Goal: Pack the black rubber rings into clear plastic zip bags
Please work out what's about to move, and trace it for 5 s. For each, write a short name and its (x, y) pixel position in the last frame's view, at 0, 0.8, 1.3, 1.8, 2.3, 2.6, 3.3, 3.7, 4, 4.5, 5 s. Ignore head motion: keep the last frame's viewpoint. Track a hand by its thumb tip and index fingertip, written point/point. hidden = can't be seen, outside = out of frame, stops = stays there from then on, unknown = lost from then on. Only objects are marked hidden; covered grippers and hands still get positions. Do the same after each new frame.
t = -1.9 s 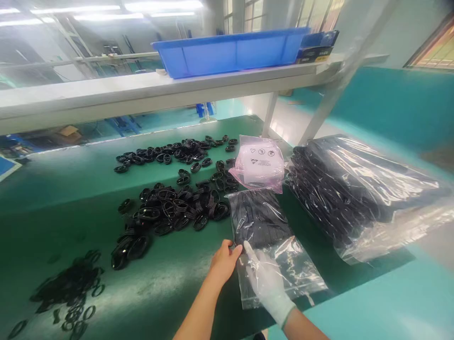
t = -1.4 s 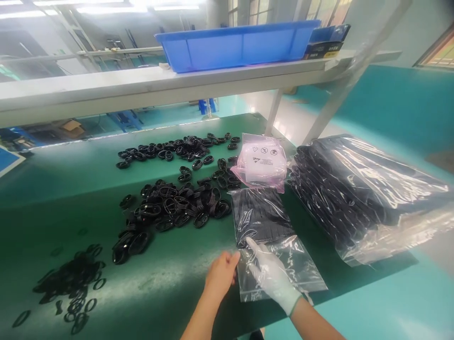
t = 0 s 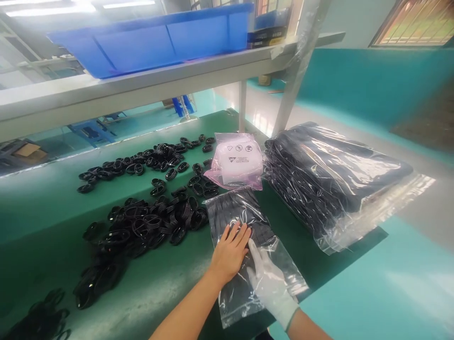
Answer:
stack of black coiled rings: hidden (214, 270) (197, 265) (179, 260) (154, 324) (149, 325) (164, 299) (162, 303) (166, 299) (160, 299) (167, 302)
left hand: (247, 247)/(253, 229) (220, 270)/(218, 262) (205, 280)/(205, 285) (177, 272)/(179, 275) outside (95, 331)/(107, 321) (134, 317)/(136, 320) (155, 324)/(156, 331) (159, 322)/(162, 325) (97, 299)/(106, 296) (128, 320)/(125, 302)
right hand: (253, 265)/(250, 240) (267, 279)/(266, 264) (266, 275)/(267, 261) (255, 321)/(253, 325) (143, 331)/(157, 305) (134, 323)/(150, 309) (155, 301)/(165, 285) (159, 296)/(172, 281) (156, 304)/(171, 279) (153, 305)/(165, 283) (160, 304)/(174, 282)

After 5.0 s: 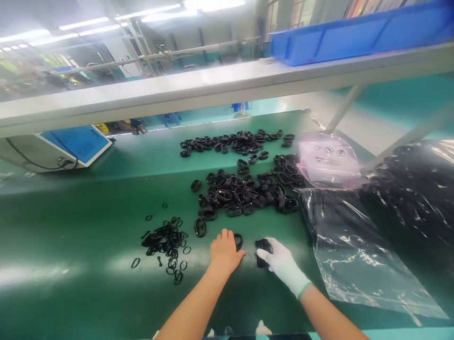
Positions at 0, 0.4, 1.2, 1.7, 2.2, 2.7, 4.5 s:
stack of black coiled rings: (263, 252) (263, 251) (261, 253) (258, 253) (255, 252) (254, 252) (255, 258)
left hand: (237, 250)/(231, 237) (248, 259)/(239, 235) (249, 268)/(249, 238) (223, 246)/(220, 249) (250, 245)/(245, 253) (240, 236)/(240, 240) (246, 278)/(243, 247)
right hand: (261, 250)/(264, 240) (260, 250)/(262, 241) (258, 253)/(264, 243) (257, 253)/(263, 243) (255, 253)/(262, 244) (250, 255)/(264, 244) (261, 238)/(263, 242)

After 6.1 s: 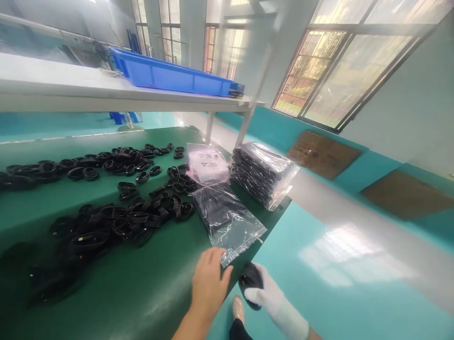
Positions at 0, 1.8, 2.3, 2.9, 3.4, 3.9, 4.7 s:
clear zip bag of black rings: (227, 219) (232, 215) (232, 215) stops
stack of black coiled rings: (251, 285) (244, 226) (249, 228) (256, 230) (256, 228) (254, 225) (253, 221)
left hand: (224, 267)/(222, 252) (245, 245)/(237, 231) (243, 241)/(239, 229) (249, 237)/(243, 229) (249, 236)/(240, 226) (251, 235)/(239, 225) (250, 231)/(239, 224)
right hand: (249, 292)/(249, 264) (242, 228)/(254, 213) (255, 230)/(255, 215) (266, 237)/(264, 220) (265, 232)/(261, 220) (265, 234)/(259, 225) (263, 231)/(246, 226)

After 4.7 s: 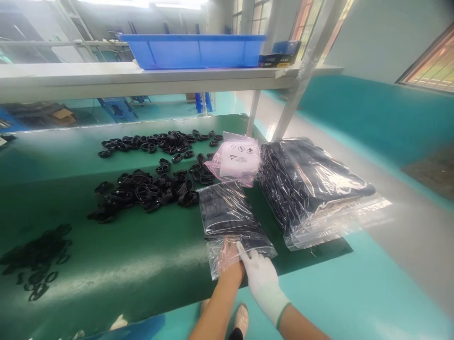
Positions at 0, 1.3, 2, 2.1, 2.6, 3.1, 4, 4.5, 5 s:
stack of black coiled rings: hidden hidden (167, 230) (165, 236) (159, 239) (153, 249) (170, 242) (157, 250) (156, 250)
left hand: (242, 254)/(236, 237) (170, 217)/(172, 216) (132, 245)/(142, 245) (128, 252)/(140, 251) (127, 256)/(143, 243) (117, 265)/(136, 242) (129, 288)/(148, 248) (139, 267)/(149, 237) (137, 258)/(152, 231)
right hand: (257, 265)/(239, 245) (185, 269)/(180, 259) (176, 226)/(167, 222) (177, 234)/(163, 230) (165, 237)/(160, 234) (169, 235)/(164, 227) (158, 240)/(172, 234) (150, 252)/(165, 241) (153, 252)/(160, 243)

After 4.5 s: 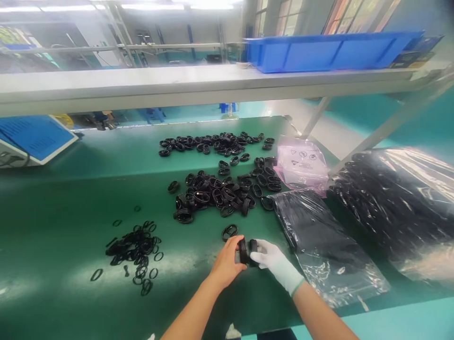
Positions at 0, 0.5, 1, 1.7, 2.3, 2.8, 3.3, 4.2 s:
stack of black coiled rings: (251, 252) (248, 252) (244, 251) (244, 251) (242, 252) (241, 254) (240, 255) (236, 255)
left hand: (243, 268)/(243, 238) (237, 258)/(244, 232) (234, 266)/(236, 238) (224, 218)/(228, 218) (235, 267)/(230, 271) (234, 273)/(234, 240) (197, 203)/(202, 202) (226, 279)/(225, 245)
right hand: (251, 254)/(251, 243) (246, 254)/(245, 243) (247, 253)/(245, 243) (244, 252)/(245, 247) (243, 252)/(245, 248) (237, 255)/(249, 245) stops

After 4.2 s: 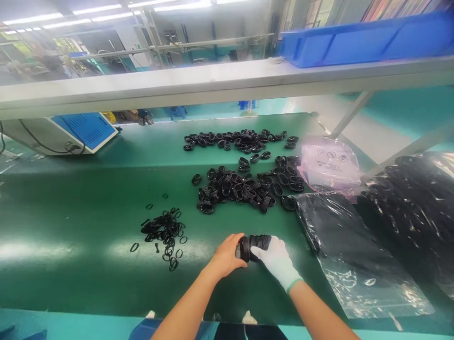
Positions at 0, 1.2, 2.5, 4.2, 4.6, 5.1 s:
clear zip bag of black rings: (351, 253) (351, 253) (351, 253) (347, 243) (348, 236) (349, 237)
stack of black coiled rings: (255, 247) (256, 249) outside (353, 271) (359, 276) (357, 276)
left hand: (246, 267)/(245, 236) (249, 266)/(248, 237) (344, 299)/(342, 283) unknown
right hand: (256, 248)/(268, 243) (252, 250)/(272, 237) outside (339, 268)/(372, 262) (346, 280)/(375, 263) (354, 282)/(374, 263)

